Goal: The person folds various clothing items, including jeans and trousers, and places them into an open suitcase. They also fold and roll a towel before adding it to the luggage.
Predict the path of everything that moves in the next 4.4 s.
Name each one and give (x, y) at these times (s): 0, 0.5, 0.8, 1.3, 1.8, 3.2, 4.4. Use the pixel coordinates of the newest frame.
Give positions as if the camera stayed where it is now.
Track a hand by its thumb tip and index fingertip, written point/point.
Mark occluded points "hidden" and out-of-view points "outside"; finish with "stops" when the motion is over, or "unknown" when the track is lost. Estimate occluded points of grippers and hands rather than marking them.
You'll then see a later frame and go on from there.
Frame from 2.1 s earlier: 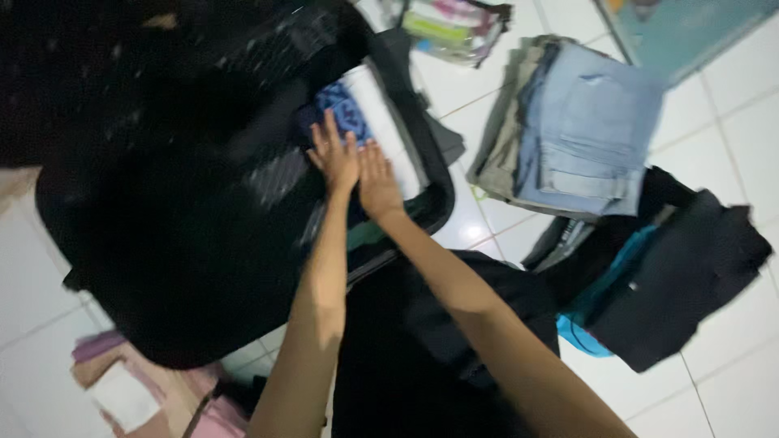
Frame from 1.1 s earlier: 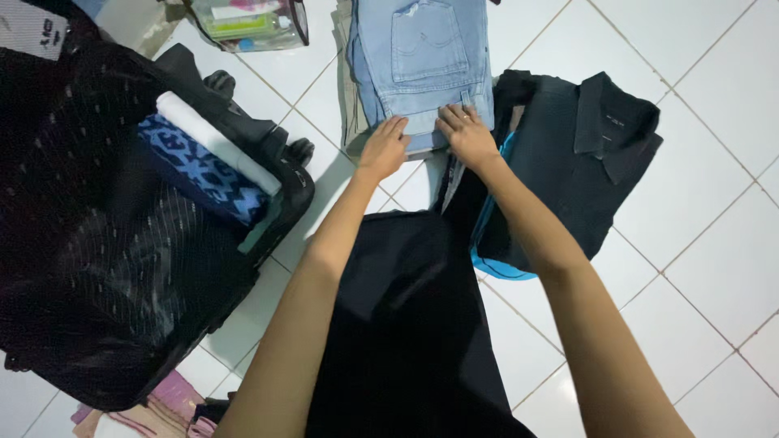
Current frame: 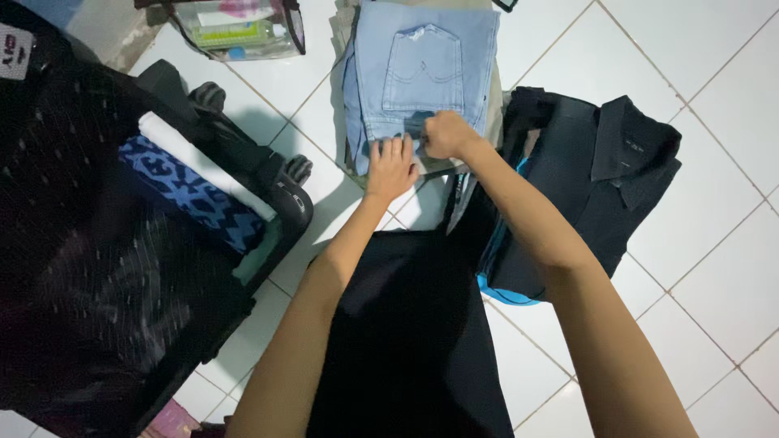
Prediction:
light blue jeans: (424, 83) (412, 74) (412, 78) (415, 66) (422, 67) (405, 92) (355, 292)
left hand: (416, 166)/(406, 134) (400, 153)/(392, 129) (398, 158)/(393, 130) (395, 109)/(394, 103) (392, 113)/(396, 108) (383, 126)/(396, 95) (314, 330)/(349, 239)
right hand: (429, 144)/(435, 137) (427, 149)/(424, 119) (427, 131)/(426, 115) (432, 133)/(422, 98) (428, 108)/(422, 85) (412, 118)/(403, 90) (411, 332)/(361, 303)

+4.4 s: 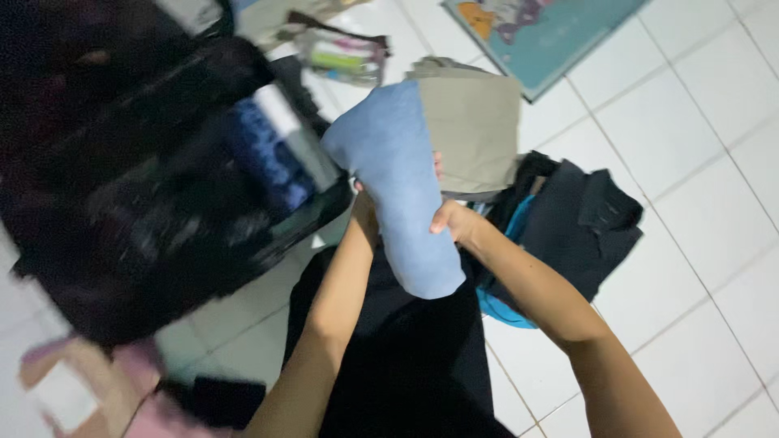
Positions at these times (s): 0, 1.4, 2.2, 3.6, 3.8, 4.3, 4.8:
light blue jeans: (399, 185) (202, 218) (270, 168) (270, 157) (269, 151) (250, 146) (251, 152)
left hand: (382, 170)/(417, 128) (144, 213)/(170, 189) (248, 153)/(236, 146) (239, 114)/(224, 114) (241, 111)/(221, 105) (256, 120)/(230, 99) (249, 153)/(233, 161)
right hand: (436, 226)/(395, 206) (236, 250)/(220, 213) (287, 202)/(310, 173) (291, 200)/(314, 180) (284, 199)/(294, 165) (273, 192)/(267, 164) (274, 198)/(261, 167)

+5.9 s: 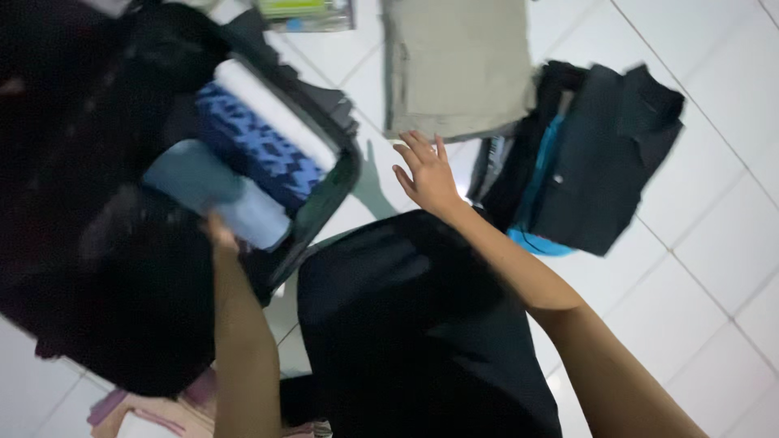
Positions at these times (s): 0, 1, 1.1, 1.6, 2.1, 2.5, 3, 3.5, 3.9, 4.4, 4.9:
light blue jeans: (219, 195) (182, 164) stops
khaki trousers: (458, 63) (432, 47) (426, 46) (431, 30) (427, 41) (431, 41) (440, 34) (428, 40) (436, 52) (430, 44) (427, 56)
left hand: (193, 189)/(195, 211) (427, 146)/(425, 127) (424, 144)/(425, 124) (400, 121)/(405, 110) (445, 142)/(438, 108) (432, 129)/(437, 117) (442, 122)/(445, 114) (372, 98)/(375, 95) (379, 97)/(366, 89) (381, 84)/(370, 63) (377, 77)/(375, 76)
right hand: (394, 167)/(395, 145) (471, 84)/(480, 67) (472, 74)/(480, 62) (478, 84)/(491, 65) (444, 108)/(457, 113) (488, 67)/(501, 68) (447, 135)/(445, 105) (450, 135)/(445, 118) (448, 124)/(457, 114) (411, 110)/(416, 99) (405, 101)/(421, 94)

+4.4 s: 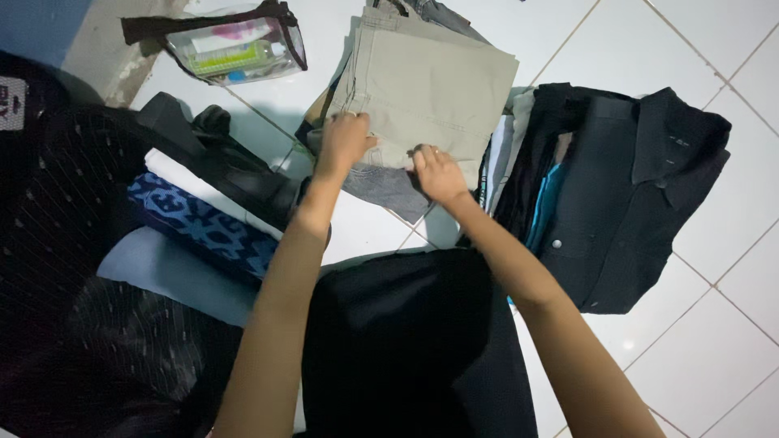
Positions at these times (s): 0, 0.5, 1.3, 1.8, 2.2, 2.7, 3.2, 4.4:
khaki trousers: (424, 100) (423, 108) (410, 115) (413, 107) (413, 112) (396, 82) (402, 85) (154, 234)
left hand: (379, 143)/(364, 123) (376, 129)/(374, 127) (385, 138)/(385, 132) (392, 127)/(391, 112) (395, 111)/(394, 110) (387, 104)/(392, 82) (402, 93)/(377, 81) (156, 202)/(160, 205)
right hand: (416, 162)/(420, 149) (407, 158)/(424, 145) (408, 164)/(421, 145) (411, 151)/(424, 132) (414, 145)/(429, 118) (410, 115)/(425, 105) (404, 108)/(418, 64) (241, 283)/(230, 225)

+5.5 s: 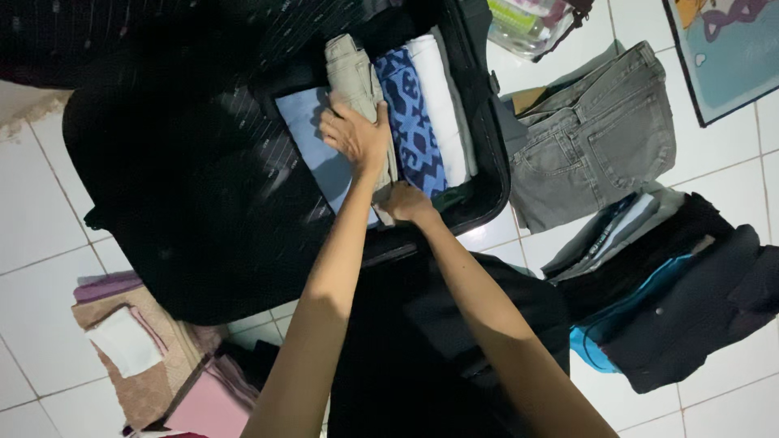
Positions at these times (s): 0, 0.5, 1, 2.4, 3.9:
khaki trousers: (365, 122) (362, 131) (374, 143) stops
gray jeans: (593, 140) (593, 140) (593, 140) (604, 175) (610, 141)
left hand: (382, 107)/(331, 92) (366, 97)/(324, 81) (417, 85)/(395, 60) (521, 202)/(540, 193) (523, 232)/(525, 212)
right hand: (380, 208)/(395, 196) (401, 218)/(412, 198) (525, 213)/(530, 202) (615, 229)/(586, 213) (551, 209)/(554, 195)

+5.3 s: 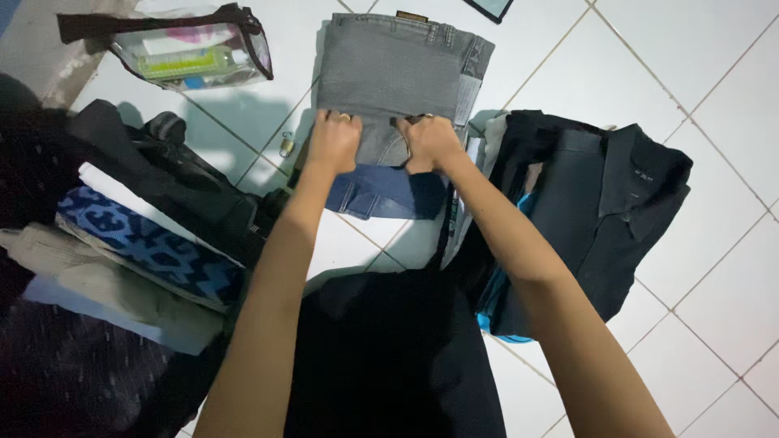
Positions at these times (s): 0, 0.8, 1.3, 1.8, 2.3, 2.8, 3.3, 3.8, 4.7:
gray jeans: (396, 95) (393, 103) (396, 82) (378, 151) (396, 288) (299, 319) (149, 232) (131, 169) (132, 179)
left hand: (345, 144)/(352, 123) (363, 139)/(374, 119) (398, 126)/(405, 117) (366, 194)/(391, 149) (352, 287)/(389, 230) (242, 335)/(296, 282) (237, 273)/(189, 252) (262, 244)/(198, 222) (271, 248)/(219, 226)
right hand: (414, 163)/(399, 118) (408, 155)/(399, 94) (413, 127)/(408, 63) (423, 212)/(426, 137) (414, 377)/(392, 301) (335, 330)/(324, 306) (150, 242)/(148, 223) (94, 171)/(151, 165) (146, 208)/(113, 172)

